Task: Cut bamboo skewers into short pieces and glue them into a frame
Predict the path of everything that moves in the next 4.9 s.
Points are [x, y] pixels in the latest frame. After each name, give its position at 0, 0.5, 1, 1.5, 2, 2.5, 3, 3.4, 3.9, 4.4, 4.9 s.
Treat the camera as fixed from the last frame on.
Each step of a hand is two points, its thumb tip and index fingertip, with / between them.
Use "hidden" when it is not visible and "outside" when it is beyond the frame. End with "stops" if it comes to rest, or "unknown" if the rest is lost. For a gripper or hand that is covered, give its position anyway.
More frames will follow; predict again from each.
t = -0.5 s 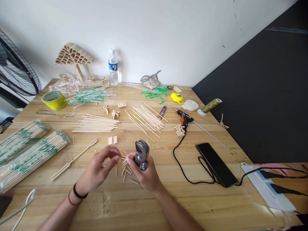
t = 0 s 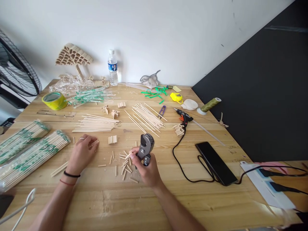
gray metal hand cutter: [145, 148] [153, 147] [145, 148] [142, 150] [142, 150] [142, 149] [141, 152] [147, 156] [129, 163] [127, 165] [127, 169]
small bunch of bamboo skewers: [65, 166] [120, 161] [120, 161] [120, 161] [120, 161] [120, 161] [120, 161] [117, 162] [109, 166] stops
left hand: [99, 141]/[97, 142] [123, 163]/[124, 160] [125, 163]/[126, 159] [125, 160]/[127, 158] [125, 160]/[128, 157] [125, 160]/[128, 157] [124, 161]/[127, 158] [122, 160]/[125, 157] [118, 162]/[122, 160] [116, 164]/[122, 158] [115, 163]/[122, 156]
right hand: [132, 153]/[130, 157] [136, 151]/[133, 152] [130, 154]/[129, 156] [129, 155]/[128, 158] [128, 156]/[128, 158] [128, 156]/[128, 159] [129, 156]/[128, 159] [139, 155]/[137, 151] [132, 161]/[127, 150] [127, 166]/[125, 152] [129, 168]/[123, 151]

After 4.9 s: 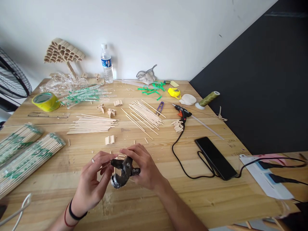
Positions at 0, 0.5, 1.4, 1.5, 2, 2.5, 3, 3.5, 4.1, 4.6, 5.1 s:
gray metal hand cutter: [124, 171] [121, 173] [122, 172] [122, 172] [124, 170] [123, 169] [123, 169] [123, 169] [122, 170] [121, 172] [119, 175]
right hand: [127, 169]/[119, 152] [128, 171]/[115, 152] [128, 170]/[118, 150] [129, 170]/[117, 151] [129, 169]/[117, 150] [129, 170]/[118, 150] [128, 170]/[118, 153] [129, 171]/[118, 153] [129, 171]/[118, 154] [127, 172]/[116, 155] [127, 173]/[114, 157]

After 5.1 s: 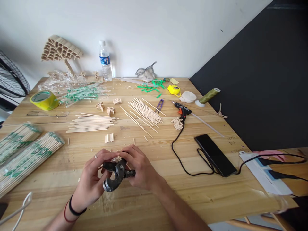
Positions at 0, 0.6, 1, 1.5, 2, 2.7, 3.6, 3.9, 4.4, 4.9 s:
gray metal hand cutter: [119, 173] [121, 169] [124, 164] [124, 161] [124, 161] [123, 161] [123, 161] [122, 161] [122, 161] [132, 151]
small bunch of bamboo skewers: [102, 168] [101, 167] [102, 167] [105, 167] [105, 168] [104, 168] [104, 168] [104, 168] [103, 169] [109, 161]
left hand: [113, 166]/[119, 157] [110, 163]/[116, 157] [111, 163]/[116, 161] [111, 166]/[118, 163] [111, 168]/[119, 163] [112, 167]/[117, 163] [110, 167]/[116, 165] [111, 166]/[116, 164] [111, 166]/[114, 169] [110, 162]/[116, 157]
right hand: [127, 171]/[114, 155] [129, 168]/[117, 152] [129, 164]/[120, 148] [131, 163]/[121, 148] [132, 163]/[121, 147] [131, 162]/[121, 148] [131, 161]/[122, 149] [131, 161]/[123, 152] [132, 163]/[130, 162] [130, 155]/[135, 162]

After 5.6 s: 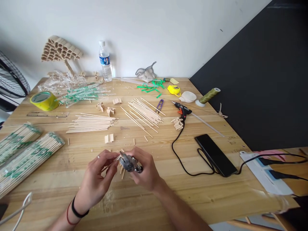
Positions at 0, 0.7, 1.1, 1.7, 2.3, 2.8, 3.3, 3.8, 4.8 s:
gray metal hand cutter: [130, 163] [126, 169] [123, 159] [123, 159] [125, 158] [124, 157] [122, 157] stops
small bunch of bamboo skewers: [111, 164] [108, 160] [105, 167] [104, 170] [104, 170] [103, 170] stops
left hand: [117, 162]/[121, 159] [114, 158]/[117, 153] [112, 165]/[117, 160] [111, 167]/[115, 164] [111, 166]/[115, 166] [111, 165]/[114, 164] [111, 163]/[114, 161] [110, 161]/[113, 162] [112, 161]/[114, 163]
right hand: [127, 166]/[121, 159] [129, 169]/[117, 153] [130, 161]/[123, 147] [130, 161]/[123, 148] [130, 160]/[124, 148] [130, 160]/[125, 153] [131, 162]/[129, 161] [127, 162]/[131, 164] [126, 163]/[129, 164]

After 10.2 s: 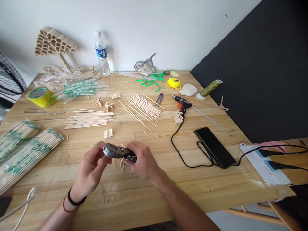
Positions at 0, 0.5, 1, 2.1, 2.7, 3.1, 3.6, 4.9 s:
gray metal hand cutter: [119, 152] [119, 151] [119, 151] [119, 152] [120, 152] [119, 155] [121, 160] [125, 150]
small bunch of bamboo skewers: [100, 161] [100, 160] [100, 160] [99, 160] [102, 155] [109, 152] [116, 149] [107, 143]
left hand: [110, 152]/[112, 155] [110, 151]/[111, 152] [109, 151]/[112, 151] [111, 153]/[115, 144] [105, 146]/[109, 142] [108, 150]/[112, 144] [110, 161]/[118, 147] [110, 147]/[110, 139]
right hand: [126, 158]/[127, 157] [126, 158]/[126, 156] [125, 158]/[125, 155] [125, 158]/[125, 155] [126, 158]/[126, 155] [128, 159]/[126, 155] [128, 162]/[119, 149] [132, 153]/[128, 148]

